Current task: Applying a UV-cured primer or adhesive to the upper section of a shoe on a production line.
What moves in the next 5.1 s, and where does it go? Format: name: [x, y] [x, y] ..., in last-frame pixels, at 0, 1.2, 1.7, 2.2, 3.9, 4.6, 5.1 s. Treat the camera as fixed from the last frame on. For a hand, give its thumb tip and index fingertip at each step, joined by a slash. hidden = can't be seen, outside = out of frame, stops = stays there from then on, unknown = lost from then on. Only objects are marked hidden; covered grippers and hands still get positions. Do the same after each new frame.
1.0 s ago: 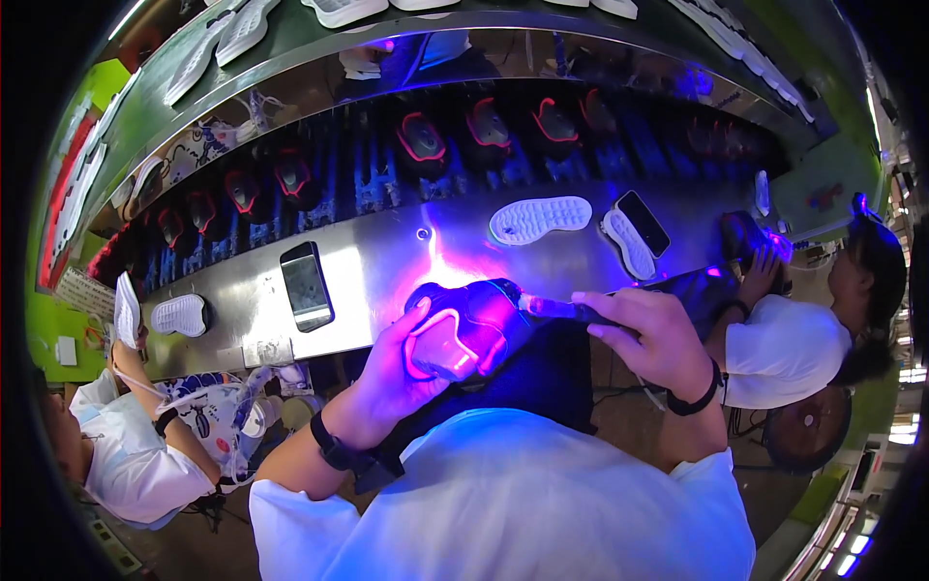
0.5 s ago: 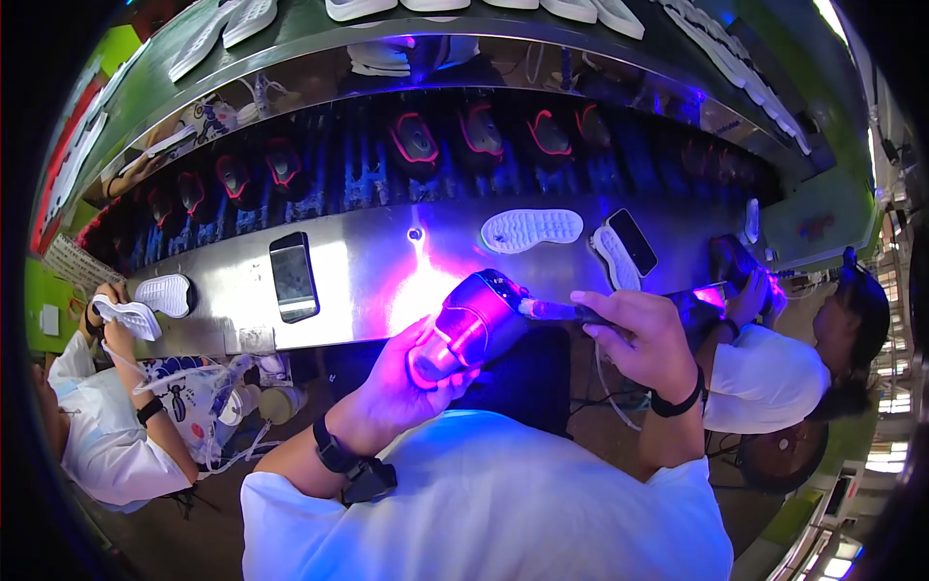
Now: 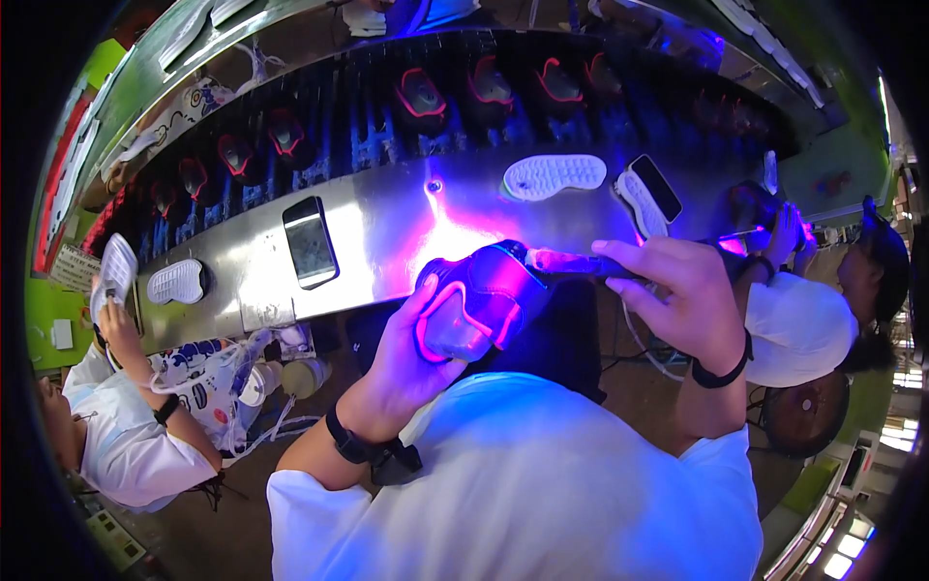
black shoe upper with red collar: [476, 305] [508, 269] [392, 183] [354, 126] [323, 116] stops
black shoe upper with red collar: [489, 87] [489, 87] [489, 87] [489, 87] [458, 285] [461, 283] [473, 275]
black-handled adhesive brush: [584, 264] [569, 221] [543, 253] [600, 242] [519, 244] [533, 295] [553, 298]
left hand: [429, 273]/[476, 278] [480, 243]/[505, 227] [376, 178]/[363, 161] [380, 72]/[362, 60] [480, 341]/[472, 308] [476, 340]/[480, 310] [497, 331]/[495, 289]
right hand: [618, 286]/[603, 245] [569, 237]/[567, 209] [552, 276]/[550, 247] [596, 261]/[598, 246] [525, 257]/[521, 234] [535, 313]/[527, 290] [560, 315]/[548, 284]

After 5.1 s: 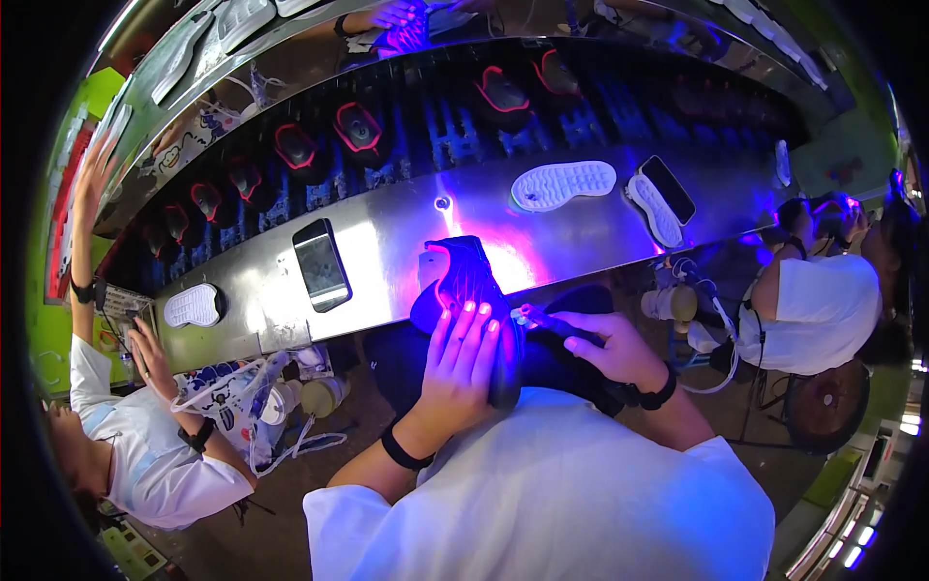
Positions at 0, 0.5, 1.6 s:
black shoe upper with red collar: [467, 308] [499, 298] [485, 226]
black-handled adhesive brush: [559, 325] [592, 348] [568, 239]
left hand: [498, 366]/[492, 323] [539, 334]/[525, 275] [472, 281]/[454, 192]
right hand: [567, 343]/[553, 310] [594, 371]/[582, 338] [571, 260]/[561, 232]

